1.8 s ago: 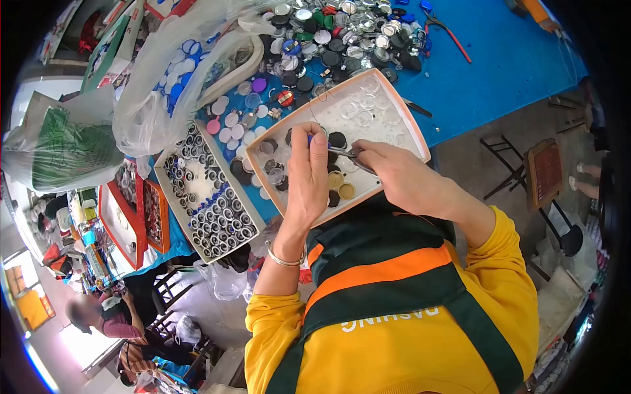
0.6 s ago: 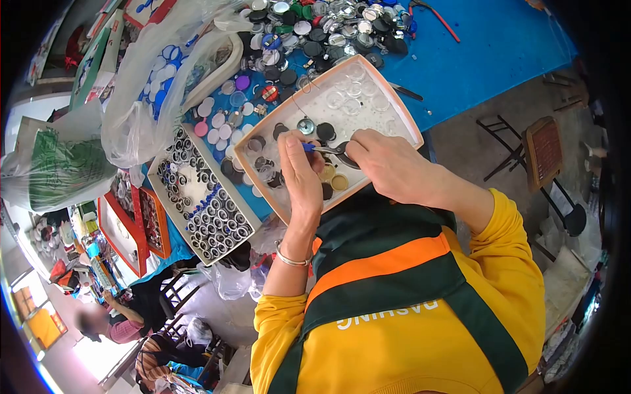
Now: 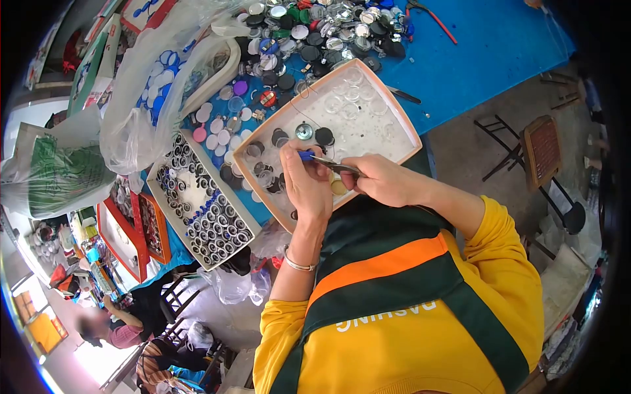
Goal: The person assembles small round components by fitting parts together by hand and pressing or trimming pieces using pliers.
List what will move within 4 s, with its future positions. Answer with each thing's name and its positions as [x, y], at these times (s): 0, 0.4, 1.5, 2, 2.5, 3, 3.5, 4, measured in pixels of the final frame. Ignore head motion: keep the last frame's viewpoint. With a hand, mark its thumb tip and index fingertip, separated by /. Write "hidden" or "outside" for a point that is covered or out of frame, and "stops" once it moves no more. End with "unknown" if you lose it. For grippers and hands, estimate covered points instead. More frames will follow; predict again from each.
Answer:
red-handled cutting pliers: [341, 168] [347, 162] [451, 80] stops
blue badge reel housing: [307, 156] [319, 149] [343, 158] [335, 152] [343, 171] [256, 268] [204, 213] [361, 131]
blue round reel cover: hidden hidden [348, 159] [353, 131] [423, 89] stops
spring spool with cord: hidden hidden hidden [331, 150] [338, 168] [347, 155] [357, 143] [366, 131]
left hand: [288, 148]/[303, 148] [301, 145]/[317, 133] [334, 152]/[345, 139] [325, 148]/[332, 129] [326, 170]/[339, 153] [238, 263]/[237, 262] [196, 224]/[186, 201] [354, 132]/[364, 111]
right hand: [358, 182]/[354, 184] [365, 174]/[359, 174] [349, 168]/[337, 141] [358, 124]/[343, 113] [425, 85]/[416, 66] [371, 188]/[363, 188] [425, 122]/[421, 128] [436, 120]/[435, 110]

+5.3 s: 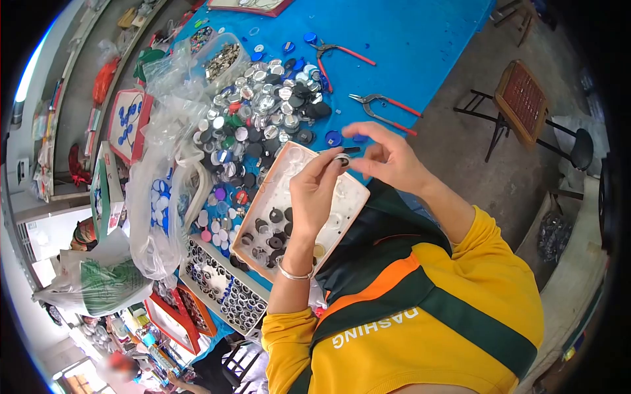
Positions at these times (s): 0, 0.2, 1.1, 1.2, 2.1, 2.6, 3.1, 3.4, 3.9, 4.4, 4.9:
spring spool with cord: [342, 160] [314, 180] [356, 257] [358, 260] [236, 244] [238, 243] [240, 260] [338, 279] [322, 271] [288, 263] [257, 254]
left hand: [338, 163]/[340, 150] [311, 179]/[302, 165] [347, 256]/[344, 250] [357, 262]/[357, 253] [233, 243]/[231, 238] [238, 245]/[239, 242] [239, 254]/[237, 252] [330, 277]/[321, 272] [311, 266]/[302, 272] [283, 266]/[273, 257] [258, 256]/[252, 251]
right hand: [358, 161]/[351, 147] [358, 189]/[359, 194] [277, 215]/[275, 211] [274, 220]/[274, 217] [306, 281]/[313, 267] [303, 273]/[302, 267] [308, 277]/[318, 264] [281, 281]/[293, 268] [289, 270]/[294, 260] [299, 269]/[307, 261] [309, 276]/[310, 272]

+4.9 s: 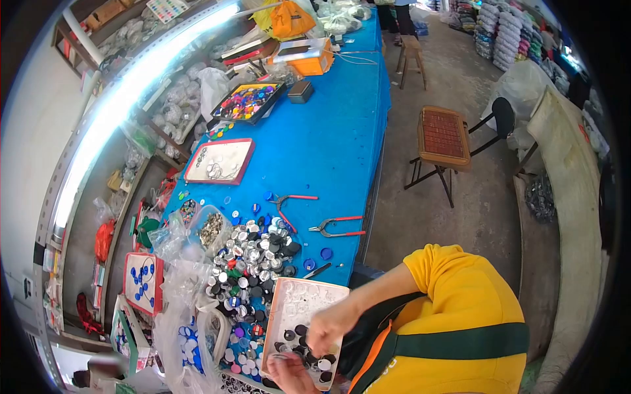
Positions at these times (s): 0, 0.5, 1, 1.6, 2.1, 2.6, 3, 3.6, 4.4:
blue badge reel housing: [310, 264] [310, 264] [310, 264] [310, 264] [310, 264] [310, 264] [308, 261] [305, 288] [305, 325]
spring spool with cord: [279, 358] [311, 351] [347, 340] [325, 334] [311, 324] [320, 267] [311, 252] [306, 290] [303, 326]
black metal tweezers: [317, 271] [317, 271] [317, 271] [317, 271] [317, 271] [317, 271] [317, 271] [311, 268] [303, 265]
left hand: [281, 358]/[275, 357] [275, 354]/[276, 350] [342, 346]/[341, 339] [324, 339]/[313, 335] [307, 329]/[303, 325] [315, 278]/[312, 272] [308, 262]/[303, 259] [306, 295]/[298, 284] [297, 329]/[296, 319]
right hand: [319, 352]/[320, 351] [330, 345]/[332, 338] [308, 343]/[310, 342] [309, 328]/[305, 326] [327, 332]/[324, 329] [326, 264]/[321, 260] [319, 249]/[312, 247] [311, 286]/[305, 283] [307, 263]/[306, 260]

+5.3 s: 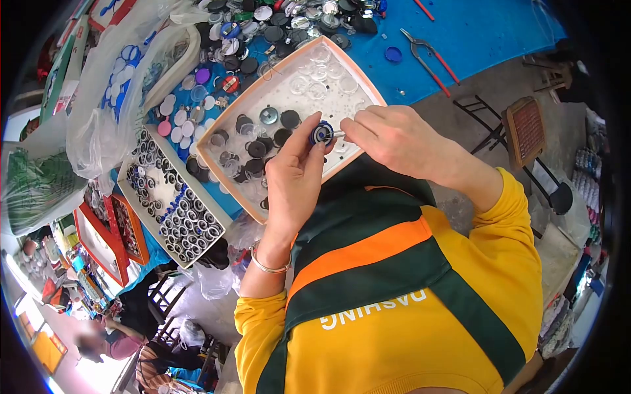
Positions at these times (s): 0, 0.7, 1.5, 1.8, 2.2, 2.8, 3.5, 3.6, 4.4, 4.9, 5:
blue badge reel housing: [321, 134] [319, 126] [318, 126] [308, 126] [313, 126] [316, 124] [333, 134] [337, 136] [319, 104] [302, 95] [304, 106]
spring spool with cord: [321, 134] [319, 126] [319, 128] [309, 127] [314, 127] [318, 125] [334, 136] [337, 137] [321, 104] hidden hidden
black metal tweezers: [340, 134] [336, 130] [331, 129] [333, 125] [328, 132] [326, 127] [348, 136] [348, 136] [371, 97] [381, 78] [381, 78]
left hand: [319, 145]/[317, 118] [318, 132]/[312, 109] [318, 138]/[311, 116] [310, 132]/[304, 112] [313, 131]/[307, 113] [315, 133]/[311, 117] [335, 138]/[332, 121] [335, 139]/[333, 122] [316, 109]/[317, 93] [303, 100]/[288, 81] [305, 107]/[296, 90]
right hand: [363, 139]/[358, 131] [357, 141]/[361, 136] [341, 132]/[353, 140] [346, 134]/[351, 140] [335, 142]/[335, 156] [344, 145]/[345, 142] [369, 144]/[369, 139] [368, 145]/[369, 140] [366, 89]/[371, 70] [373, 111]/[367, 112] [385, 90]/[381, 83]

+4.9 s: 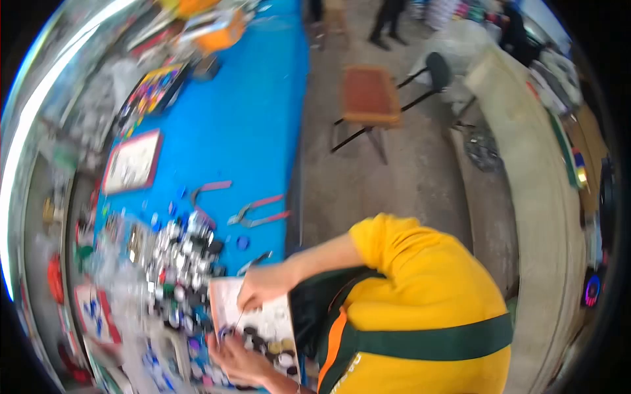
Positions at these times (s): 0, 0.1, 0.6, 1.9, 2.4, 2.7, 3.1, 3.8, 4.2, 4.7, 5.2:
blue badge reel housing: [226, 334] [234, 333] [256, 343] [261, 345] [263, 341] [268, 338] [270, 334] [254, 340] [251, 345] stops
blue round reel cover: [243, 242] [243, 242] [243, 242] [243, 242] [243, 242] [243, 242] [243, 242] [232, 259] [254, 342] stops
spring spool with cord: hidden hidden hidden [261, 345] [263, 341] [269, 338] [271, 334] [255, 340] [251, 346] hidden hidden
left hand: [226, 338]/[215, 334] [233, 336]/[225, 330] [259, 346]/[251, 343] [261, 347]/[255, 343] [265, 342]/[258, 338] [270, 339]/[263, 335] [274, 336]/[262, 328] [258, 342]/[248, 338] [255, 348]/[243, 344] [258, 351]/[243, 348] [266, 349]/[248, 347]
right hand: [250, 313]/[251, 313] [244, 295]/[239, 295] [225, 319]/[221, 316] [245, 335]/[239, 334] [257, 338]/[255, 335] [255, 335]/[264, 331] [250, 330]/[261, 329] [232, 264]/[225, 261] [250, 343]/[241, 343] stops

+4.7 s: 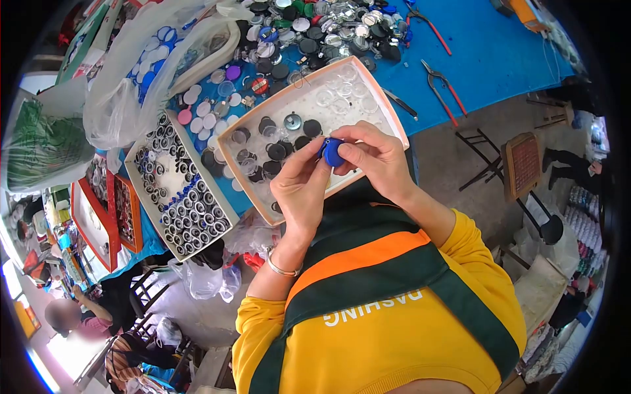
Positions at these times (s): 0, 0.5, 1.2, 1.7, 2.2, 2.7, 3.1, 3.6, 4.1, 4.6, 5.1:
red-handled cutting pliers: [441, 87] [441, 87] [441, 87] [441, 87] [441, 87] [441, 87] [441, 87] [441, 87] [431, 78] [432, 70] [371, 149]
blue badge reel housing: [328, 151] [334, 152] [326, 159] [157, 197] [244, 144] [105, 237] hidden hidden hidden hidden hidden
blue round reel cover: [334, 152] [336, 153] [317, 160] [151, 199] [227, 153] [103, 238] hidden hidden hidden hidden hidden
left hand: [328, 159]/[320, 138] [337, 168]/[330, 144] [331, 165]/[325, 153] [161, 198]/[154, 194] [247, 153]/[246, 133] [105, 235]/[103, 230] [117, 196]/[111, 188] [281, 75]/[277, 65] [284, 82]/[276, 71] [300, 98]/[291, 63] [367, 187]/[373, 169]
right hand: [344, 150]/[334, 136] [345, 151]/[336, 136] [342, 157]/[336, 147] [495, 49]/[491, 44] [286, 113]/[276, 111] [439, 65]/[431, 59] [432, 88]/[437, 72] [437, 95]/[445, 81] [439, 96]/[438, 83] [403, 88]/[392, 80] [352, 185]/[346, 187]

